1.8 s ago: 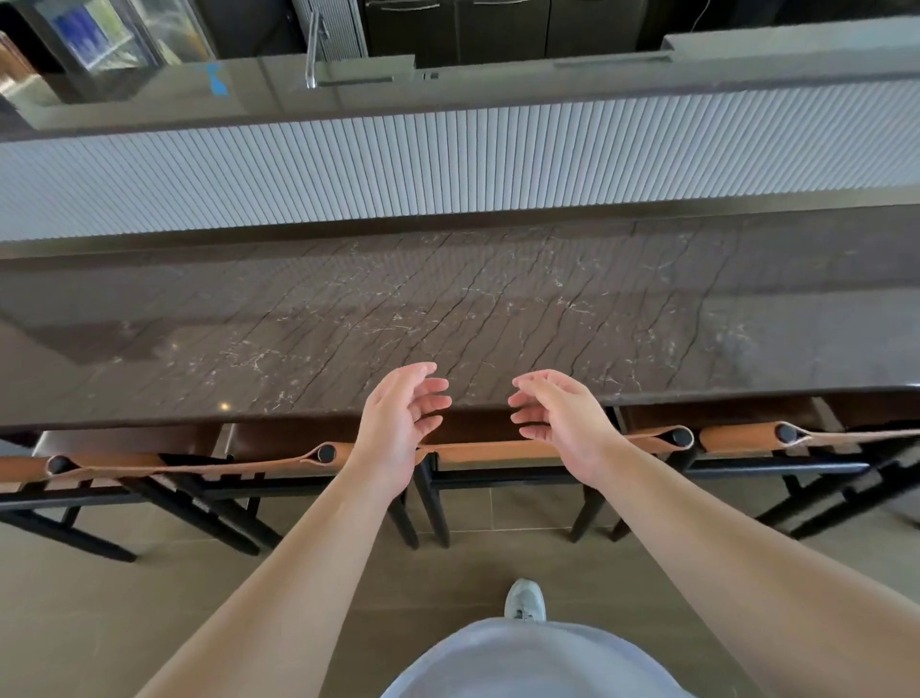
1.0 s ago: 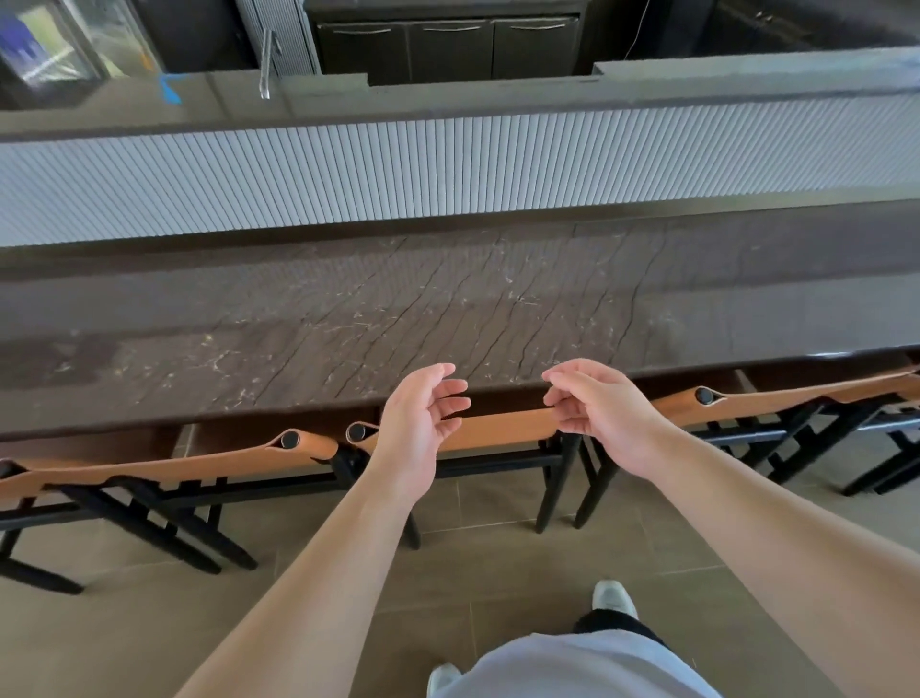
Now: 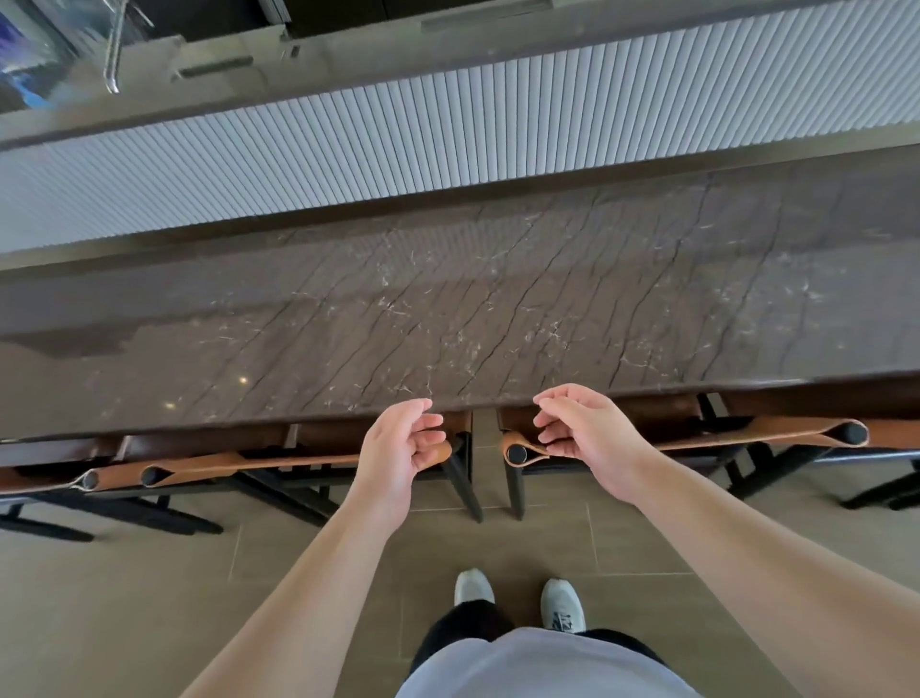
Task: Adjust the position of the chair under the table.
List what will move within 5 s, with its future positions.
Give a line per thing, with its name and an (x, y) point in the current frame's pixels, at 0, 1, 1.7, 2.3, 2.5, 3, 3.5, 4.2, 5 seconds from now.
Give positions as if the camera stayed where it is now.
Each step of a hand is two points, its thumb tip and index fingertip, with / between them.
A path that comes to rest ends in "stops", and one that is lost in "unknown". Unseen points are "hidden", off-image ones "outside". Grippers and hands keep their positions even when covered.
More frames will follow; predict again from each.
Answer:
tan leather chair with black frame: (305, 462) (292, 460) (291, 460) (291, 468) (295, 464) (289, 472) (328, 469) (318, 467) (327, 470)
tan leather chair with black frame: (687, 439) (673, 442) (674, 441) (670, 441) (671, 442) (656, 443) (636, 455) stops
left hand: (421, 407)/(431, 405) (418, 458)/(430, 440) (423, 454)/(423, 447) (422, 485)/(419, 474) (433, 460)/(433, 450) (381, 475)/(387, 456) (177, 509)/(191, 491) (170, 492)/(192, 473) (292, 483)/(293, 460)
right hand: (540, 401)/(532, 405) (523, 462)/(504, 442) (512, 457)/(501, 443) (509, 458)/(493, 440) (509, 456)/(492, 439) (475, 458)/(470, 431) (426, 472)/(399, 455) (419, 471)/(393, 450) (393, 472)/(389, 460)

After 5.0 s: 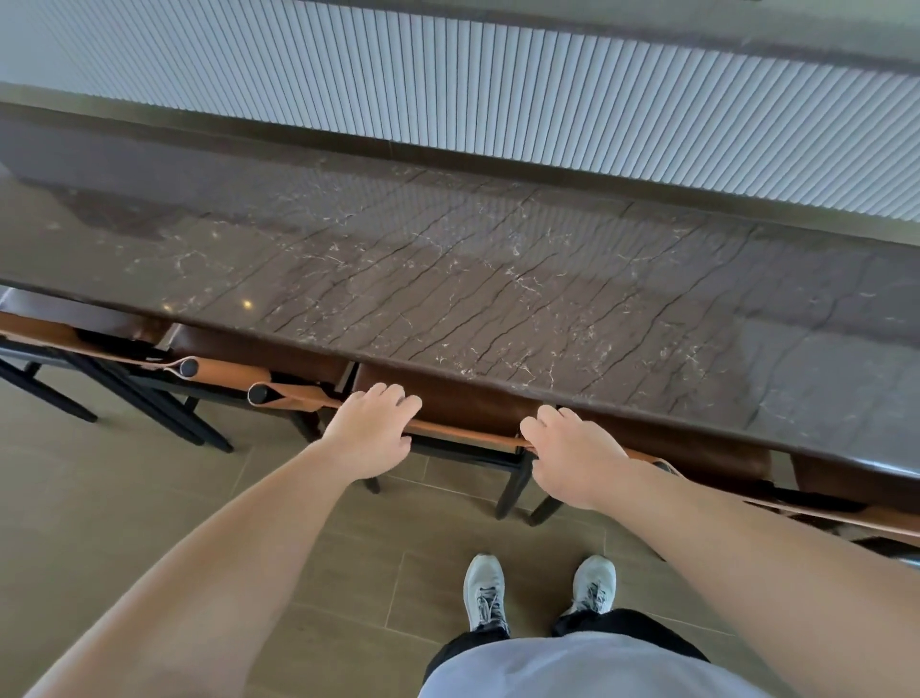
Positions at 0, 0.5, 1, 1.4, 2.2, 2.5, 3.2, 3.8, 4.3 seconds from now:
tan leather chair with black frame: (438, 429) (858, 494) stops
tan leather chair with black frame: (798, 508) (798, 508) (798, 508) (798, 508) (798, 508) (798, 508) (803, 508) (779, 502) (778, 502)
left hand: (407, 433)/(410, 409) (607, 399)/(612, 397) outside outside outside outside outside outside outside
right hand: (535, 454)/(530, 440) (660, 421)/(653, 420) outside outside outside outside outside outside outside

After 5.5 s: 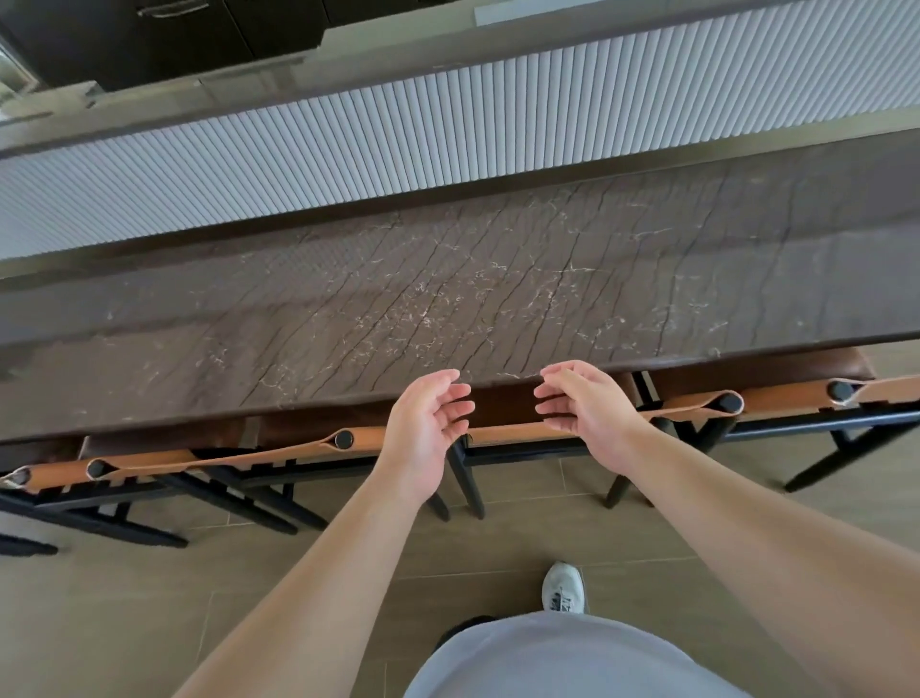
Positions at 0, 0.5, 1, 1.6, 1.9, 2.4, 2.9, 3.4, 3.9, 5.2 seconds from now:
tan leather chair with black frame: (870, 393) (870, 393) (870, 393) (870, 393) (870, 393) outside outside outside outside outside
left hand: (448, 380)/(457, 375) (524, 411)/(541, 407) (678, 405)/(687, 398) (799, 398)/(805, 397) (801, 389)/(804, 385) (735, 409)/(725, 385) (733, 402)/(725, 389) (731, 402)/(731, 380) (853, 315)/(855, 317) outside
right hand: (549, 375)/(540, 374) (639, 433)/(626, 427) (788, 410)/(768, 403) outside/(909, 384) (891, 374)/(885, 365) (849, 399)/(813, 377) (826, 389)/(798, 374) (821, 391)/(797, 375) (906, 343)/(902, 343) outside

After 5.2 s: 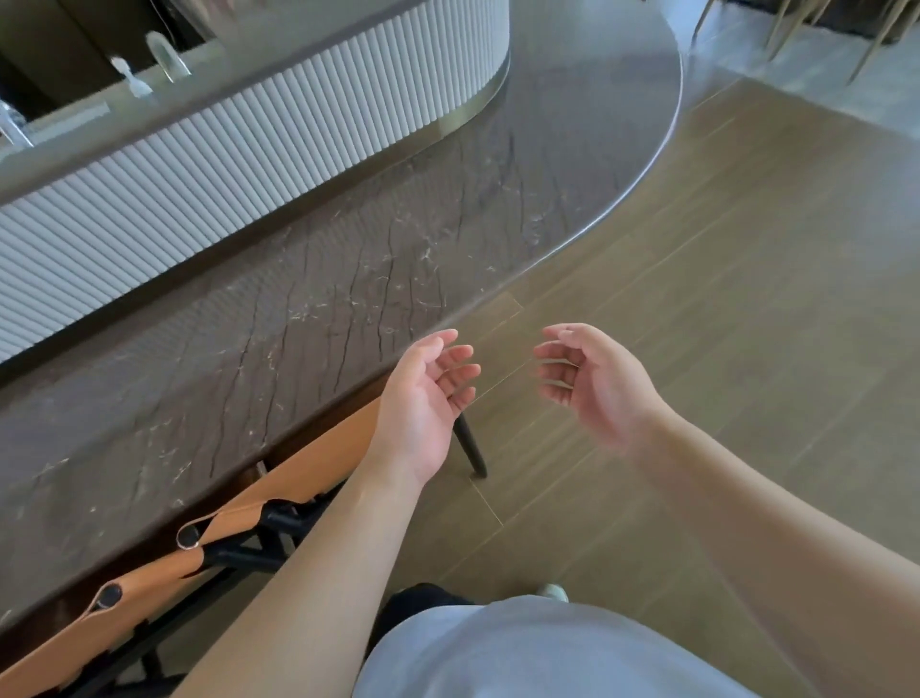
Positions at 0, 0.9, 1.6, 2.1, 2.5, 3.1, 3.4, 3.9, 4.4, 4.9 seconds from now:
left hand: (441, 344)/(460, 335) (550, 138)/(565, 131) (717, 53)/(727, 53) outside outside outside outside outside outside outside
right hand: (560, 339)/(541, 336) (640, 147)/(628, 150) (803, 65)/(788, 69) outside/(912, 4) outside outside outside outside outside outside

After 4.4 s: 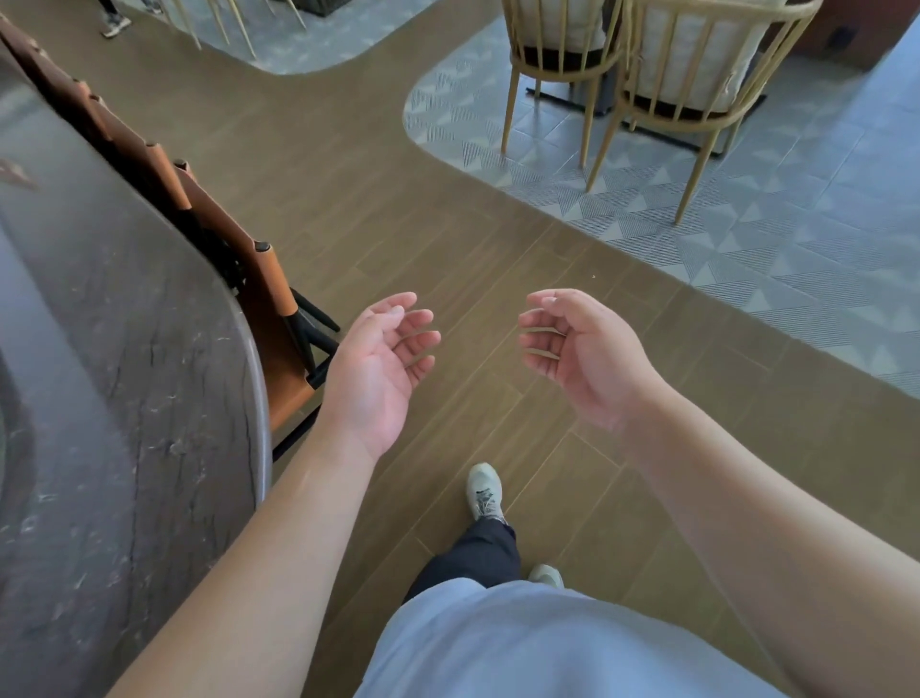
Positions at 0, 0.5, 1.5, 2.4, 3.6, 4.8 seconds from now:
left hand: (396, 316)/(413, 298) (386, 188)/(400, 173) (394, 47)/(399, 38) (253, 49)/(254, 56) (113, 70)/(112, 80) (193, 187)/(182, 188)
right hand: (545, 308)/(529, 301) (506, 168)/(495, 171) (464, 17)/(456, 15) (317, 24)/(310, 33) (153, 52)/(146, 57) (152, 138)/(148, 141)

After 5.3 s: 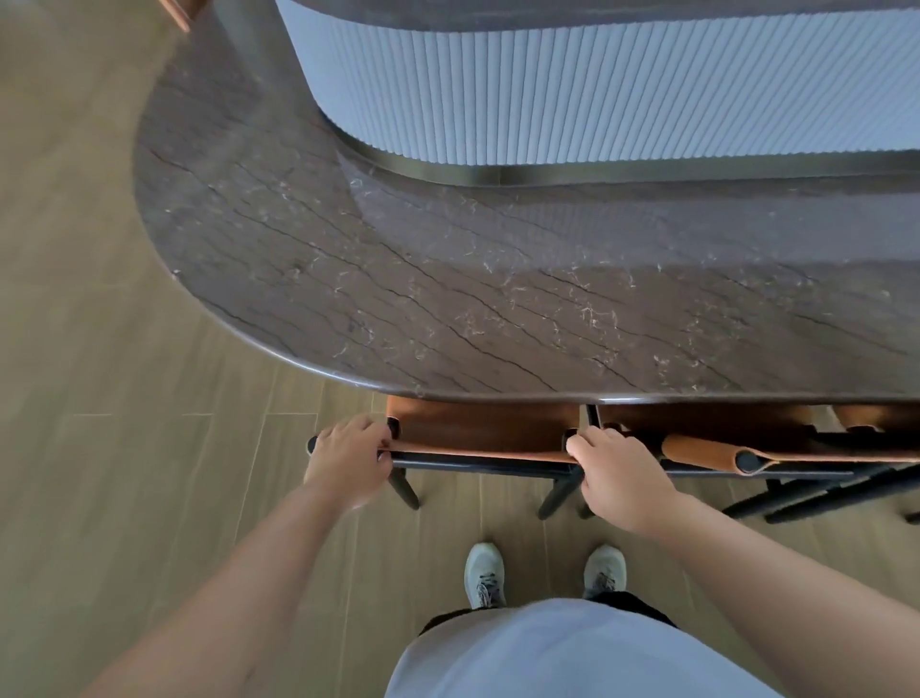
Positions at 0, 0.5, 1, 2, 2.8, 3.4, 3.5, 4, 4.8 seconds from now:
tan leather chair with black frame: (827, 455) (827, 455) (827, 455) (827, 455) (827, 455) (915, 455) outside (845, 457) (845, 468)
left hand: (385, 451)/(390, 441) (356, 454)/(378, 436) (350, 464)/(373, 445) (354, 454)/(377, 438) (580, 468)/(573, 452) (762, 486)/(747, 461) (766, 484)/(757, 456) (748, 481)/(771, 451) (752, 490)/(772, 461)
right hand: (584, 469)/(569, 452) (594, 473)/(577, 455) (613, 475)/(591, 463) (618, 469)/(599, 461) (639, 473)/(647, 448) (831, 485)/(823, 458) (869, 485)/(862, 463) outside outside

